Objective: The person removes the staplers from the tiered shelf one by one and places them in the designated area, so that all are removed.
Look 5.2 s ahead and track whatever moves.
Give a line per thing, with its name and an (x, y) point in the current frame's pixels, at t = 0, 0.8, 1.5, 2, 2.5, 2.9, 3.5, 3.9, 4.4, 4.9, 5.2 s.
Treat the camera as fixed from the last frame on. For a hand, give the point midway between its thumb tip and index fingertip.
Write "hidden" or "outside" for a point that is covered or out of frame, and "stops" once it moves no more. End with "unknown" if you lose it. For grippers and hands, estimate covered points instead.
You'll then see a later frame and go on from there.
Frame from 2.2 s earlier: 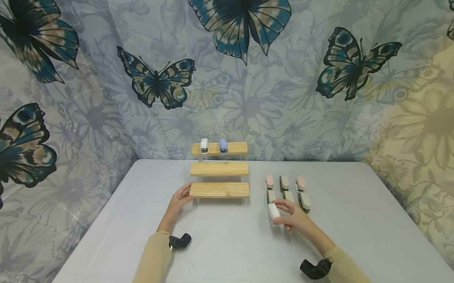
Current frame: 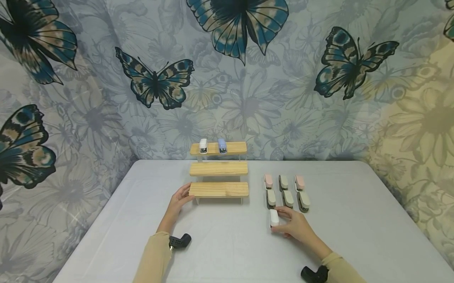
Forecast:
blue mini stapler: (222, 145) (222, 145) (222, 145) (222, 145) (222, 145) (222, 145) (222, 145) (224, 148) (231, 151) (241, 157) (254, 162)
right hand: (279, 220) (279, 218) (276, 196) (251, 173) (238, 152) (231, 146) (226, 145) (228, 147) (236, 150) (246, 158) (260, 163)

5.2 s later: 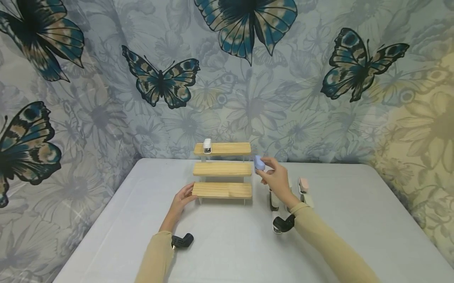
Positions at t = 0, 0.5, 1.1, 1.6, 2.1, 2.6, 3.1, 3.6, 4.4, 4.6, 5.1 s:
blue mini stapler: (259, 164) (284, 187) (299, 219) (299, 225) stops
right hand: (265, 165) (289, 190) (305, 223) (306, 231) (305, 229) (304, 225) (300, 217) (280, 190) (241, 158) (233, 155) (216, 145)

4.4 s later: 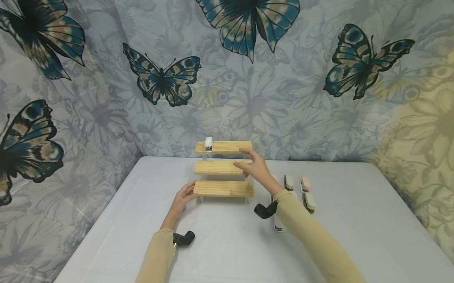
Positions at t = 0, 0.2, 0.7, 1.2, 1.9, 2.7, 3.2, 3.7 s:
white mini stapler: (209, 144) (209, 144) (209, 144) (210, 146) (216, 151) (218, 155) (226, 169) (261, 186)
right hand: (243, 156) (234, 153) (217, 144) (214, 149) (220, 153) (223, 160) (230, 168) (266, 186)

